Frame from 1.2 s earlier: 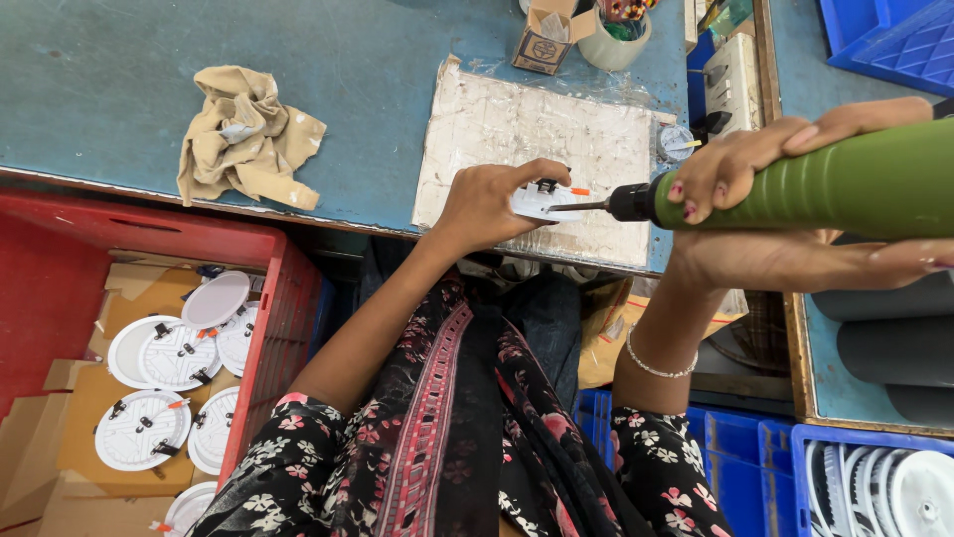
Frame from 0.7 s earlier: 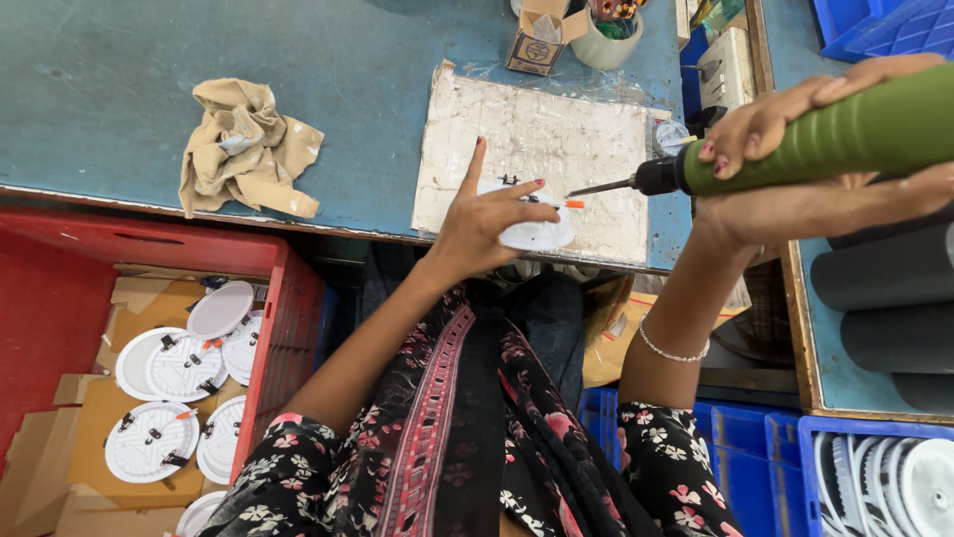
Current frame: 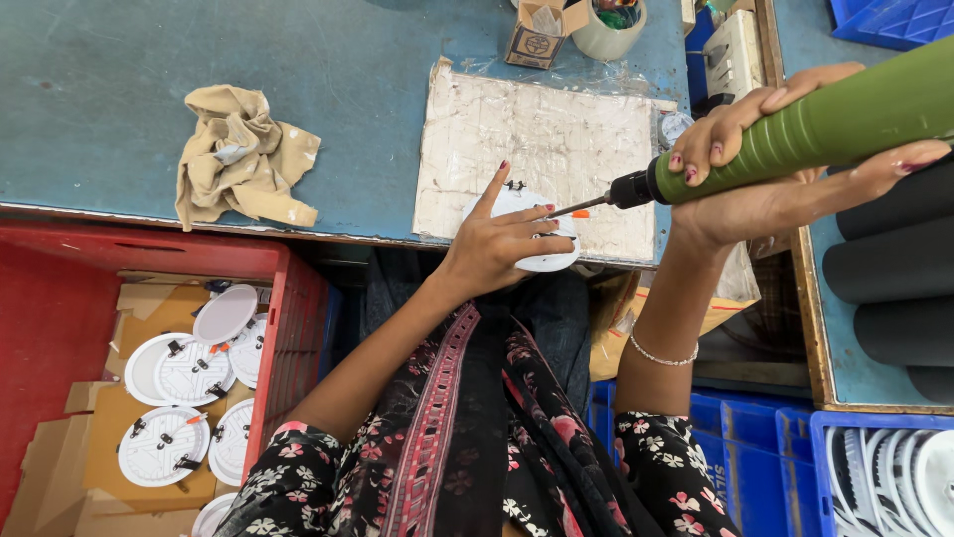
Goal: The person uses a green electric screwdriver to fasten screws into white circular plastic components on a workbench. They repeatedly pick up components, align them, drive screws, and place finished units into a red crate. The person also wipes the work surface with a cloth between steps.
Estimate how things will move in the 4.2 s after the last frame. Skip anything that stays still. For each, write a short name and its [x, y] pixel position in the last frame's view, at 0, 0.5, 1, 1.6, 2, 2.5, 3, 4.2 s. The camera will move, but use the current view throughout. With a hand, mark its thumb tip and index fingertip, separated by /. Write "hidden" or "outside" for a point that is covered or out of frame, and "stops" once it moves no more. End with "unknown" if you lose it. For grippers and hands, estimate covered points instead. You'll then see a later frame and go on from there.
green electric screwdriver: [783, 136] [776, 135] [770, 135] [768, 146] [771, 148] [763, 167] [760, 164] [747, 130]
right hand: [914, 194]/[770, 119] [892, 189]/[755, 122] [894, 187]/[752, 122] [896, 196]/[754, 122] [896, 197]/[757, 126] [888, 232]/[762, 139] [912, 213]/[774, 130] [877, 179]/[729, 119]

